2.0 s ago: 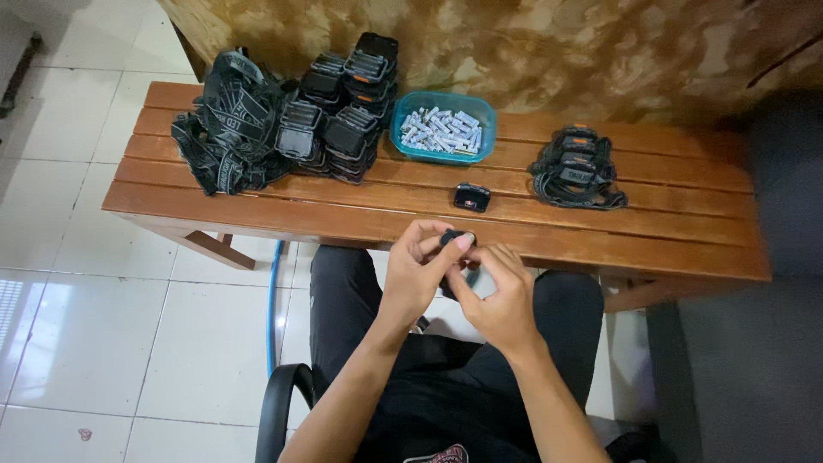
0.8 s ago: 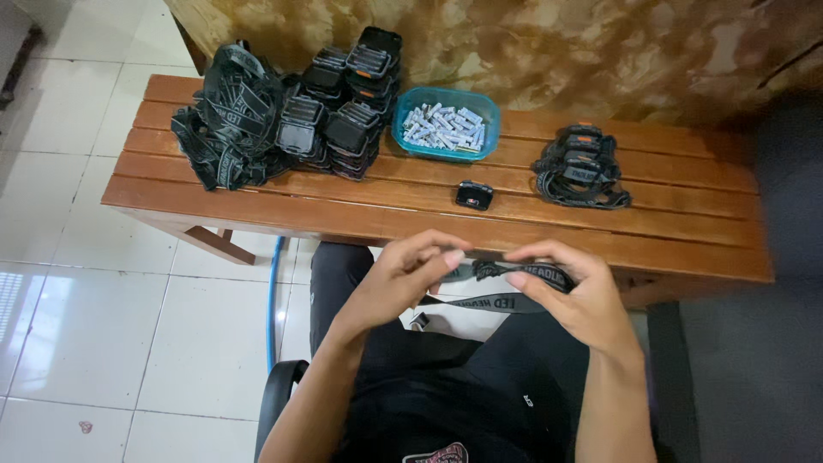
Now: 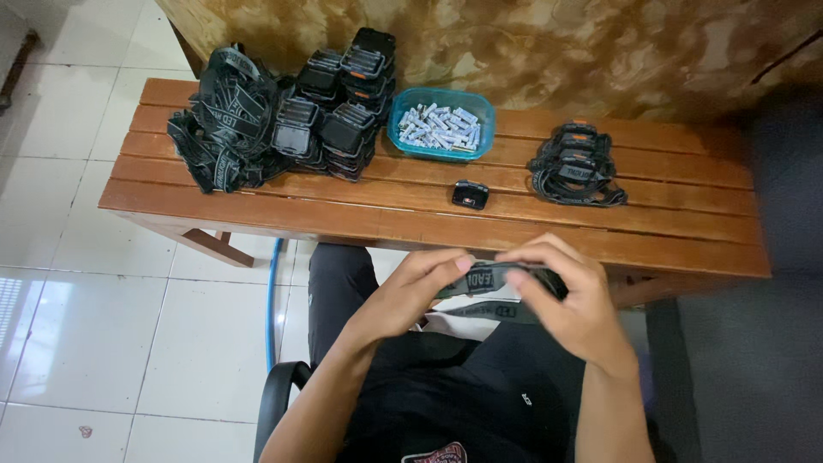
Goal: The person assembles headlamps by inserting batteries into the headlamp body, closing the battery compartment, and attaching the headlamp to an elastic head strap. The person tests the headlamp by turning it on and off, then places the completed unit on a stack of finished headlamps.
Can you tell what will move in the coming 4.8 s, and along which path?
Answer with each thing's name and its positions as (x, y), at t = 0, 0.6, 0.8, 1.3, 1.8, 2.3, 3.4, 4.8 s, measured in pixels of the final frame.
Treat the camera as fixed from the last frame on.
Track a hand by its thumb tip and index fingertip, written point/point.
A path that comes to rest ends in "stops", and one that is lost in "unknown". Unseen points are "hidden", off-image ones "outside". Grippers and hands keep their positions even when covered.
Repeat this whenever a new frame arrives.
black and gray elastic head strap: (495, 288) (481, 297) (475, 295) (471, 304) (462, 301) (461, 291) (482, 286) (504, 318)
left hand: (469, 258)/(474, 286) (480, 293)/(488, 287) (481, 302)/(492, 281) (471, 314)/(497, 286) (466, 302)/(488, 277) (465, 293)/(490, 280) (455, 285)/(467, 266) (491, 332)/(478, 296)
right hand: (507, 269)/(498, 260) (520, 282)/(503, 279) (495, 307)/(498, 276) (491, 320)/(497, 286) (506, 288)/(497, 287) (501, 286)/(509, 278) (515, 296)/(527, 303) (544, 314)/(562, 325)

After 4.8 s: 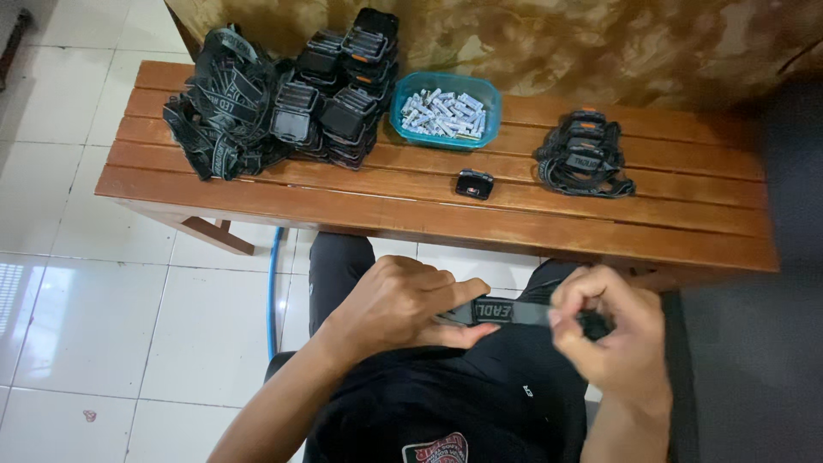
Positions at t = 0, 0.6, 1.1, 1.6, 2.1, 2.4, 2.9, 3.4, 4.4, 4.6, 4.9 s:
black and gray elastic head strap: (508, 313) (489, 297) (500, 294) (476, 304) (464, 312) (475, 287) (504, 266) (468, 282) (488, 283) (494, 280) (477, 271)
left hand: (495, 327)/(481, 291) (475, 295)/(486, 285) (486, 275)/(484, 308) (470, 262)/(477, 285) (473, 275)/(473, 277) (478, 300)/(481, 261) (451, 268)/(455, 235) (496, 298)/(501, 255) (448, 279)/(441, 266) (448, 273)/(443, 266) (437, 248)/(429, 258)
right hand: (549, 309)/(568, 321) (520, 308)/(519, 311) (502, 314)/(498, 314) (466, 341)/(474, 341) (473, 328)/(495, 277) (501, 291)/(502, 260) (609, 278)/(639, 273) (453, 322)/(460, 247) (542, 311)/(545, 296) (541, 303)/(545, 285) (523, 293)/(527, 261)

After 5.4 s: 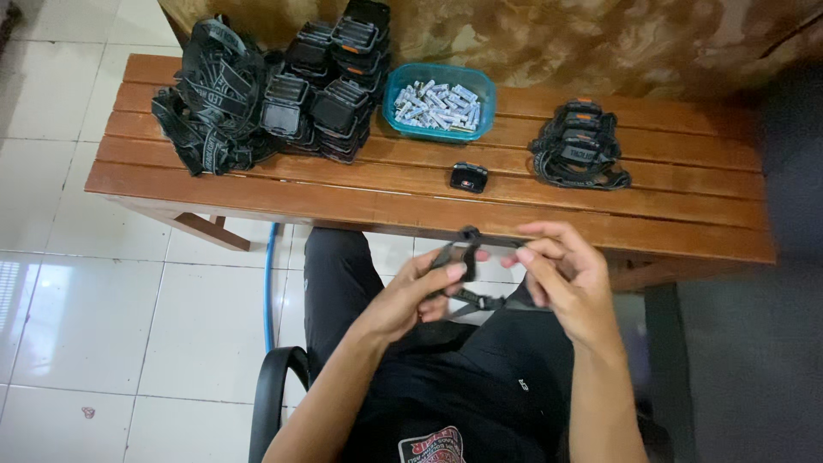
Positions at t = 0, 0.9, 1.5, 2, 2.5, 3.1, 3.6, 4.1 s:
black and gray elastic head strap: (476, 273) (485, 276) (490, 289) (472, 267) (458, 257) (494, 258) (458, 272) (467, 266)
left hand: (463, 267)/(471, 269) (443, 262)/(444, 269) (456, 273)/(444, 316) (424, 270)/(413, 263) (434, 286)/(428, 259) (461, 284)/(448, 265) (410, 255)/(422, 242) (426, 253)/(437, 237)
right hand: (524, 253)/(522, 227) (535, 266)/(526, 282) (534, 263)/(549, 298) (528, 274)/(549, 237) (518, 241)/(515, 221) (515, 251)/(485, 251) (514, 291)/(504, 263) (478, 277)/(468, 252)

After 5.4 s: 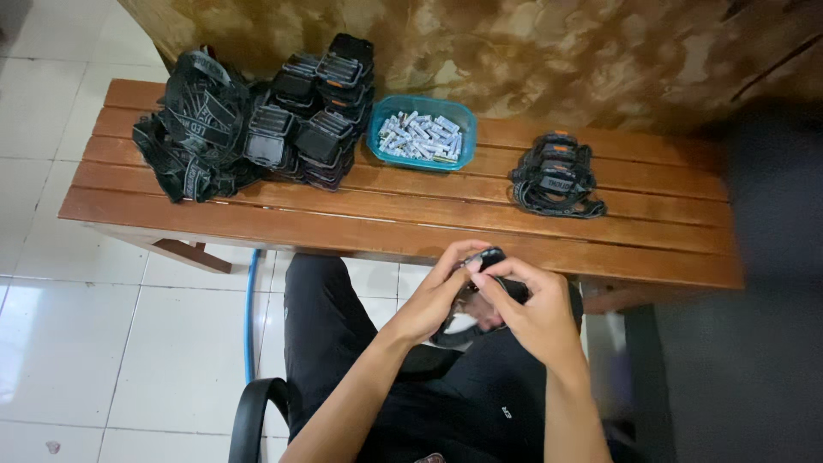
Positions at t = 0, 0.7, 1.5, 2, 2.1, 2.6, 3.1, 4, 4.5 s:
black and gray elastic head strap: (463, 322) (471, 316) (467, 328) (460, 333) (463, 333) (470, 350) (459, 325) (439, 312) (442, 312)
black headlamp body with orange button: (484, 261) (447, 274) (437, 289) (451, 297) (451, 298) (458, 309) (456, 293) (481, 280) (484, 300)
left hand: (476, 258)/(487, 242) (458, 274)/(466, 254) (453, 287)/(461, 271) (463, 297)/(474, 279) (459, 294)/(472, 280) (477, 323)/(486, 288) (455, 258)/(463, 295) (448, 292)/(454, 269) (441, 267)/(444, 269)
right hand: (478, 280)/(477, 280) (500, 275)/(496, 292) (500, 304)/(505, 332) (492, 314)/(493, 327) (496, 318)/(493, 324) (501, 321)/(506, 339) (487, 282)/(491, 278) (468, 290)/(478, 255) (468, 296)/(459, 268)

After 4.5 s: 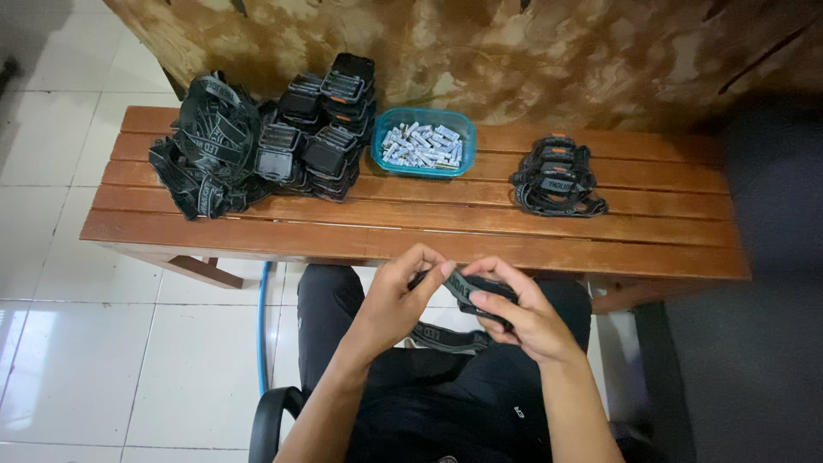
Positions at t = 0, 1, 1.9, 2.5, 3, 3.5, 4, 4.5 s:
black and gray elastic head strap: (450, 313) (447, 311) (456, 292) (462, 287) (470, 278) (465, 301) (529, 271) (576, 257)
black headlamp body with orange button: (489, 297) (485, 300) (517, 272) (524, 248) (510, 249) (480, 273) (557, 254) (606, 223)
left hand: (446, 269)/(450, 271) (450, 268)/(452, 275) (426, 298)/(417, 258) (445, 322)/(439, 289) (460, 324)/(453, 294) (473, 276)/(470, 271) (533, 236)/(526, 234) (547, 219)/(553, 195)
right hand: (474, 296)/(464, 270) (473, 287)/(463, 276) (507, 290)/(516, 255) (510, 255)/(533, 232) (499, 258)/(508, 235) (472, 304)/(477, 257) (550, 273)/(559, 240) (596, 238)/(612, 209)

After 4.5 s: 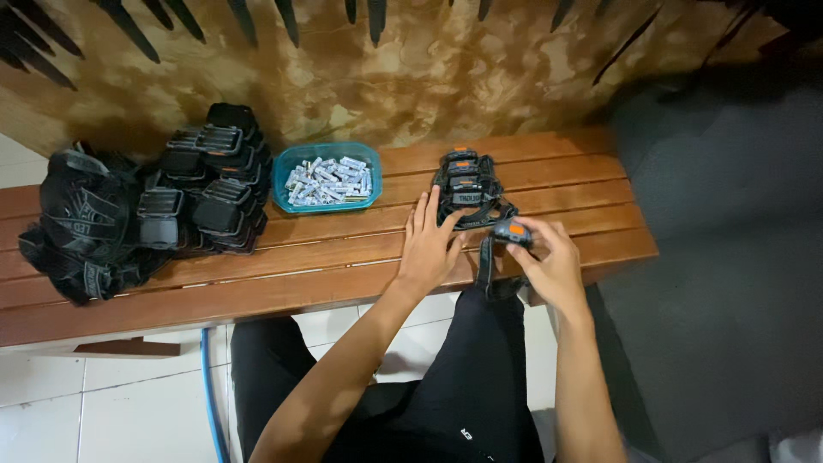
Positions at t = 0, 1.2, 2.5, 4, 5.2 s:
black and gray elastic head strap: (492, 270) (476, 250) (473, 281) (474, 271) (477, 274)
black headlamp body with orange button: (513, 233) (471, 204) (465, 239) (470, 220) (472, 220)
left hand: (462, 236)/(463, 212) (462, 235)/(449, 201) (451, 226)/(451, 205) (453, 166)/(450, 149) (454, 279)/(464, 259)
right hand: (507, 248)/(515, 218) (480, 216)/(474, 196) (470, 255)/(469, 225) (479, 233)/(484, 214) (490, 250)/(516, 218)

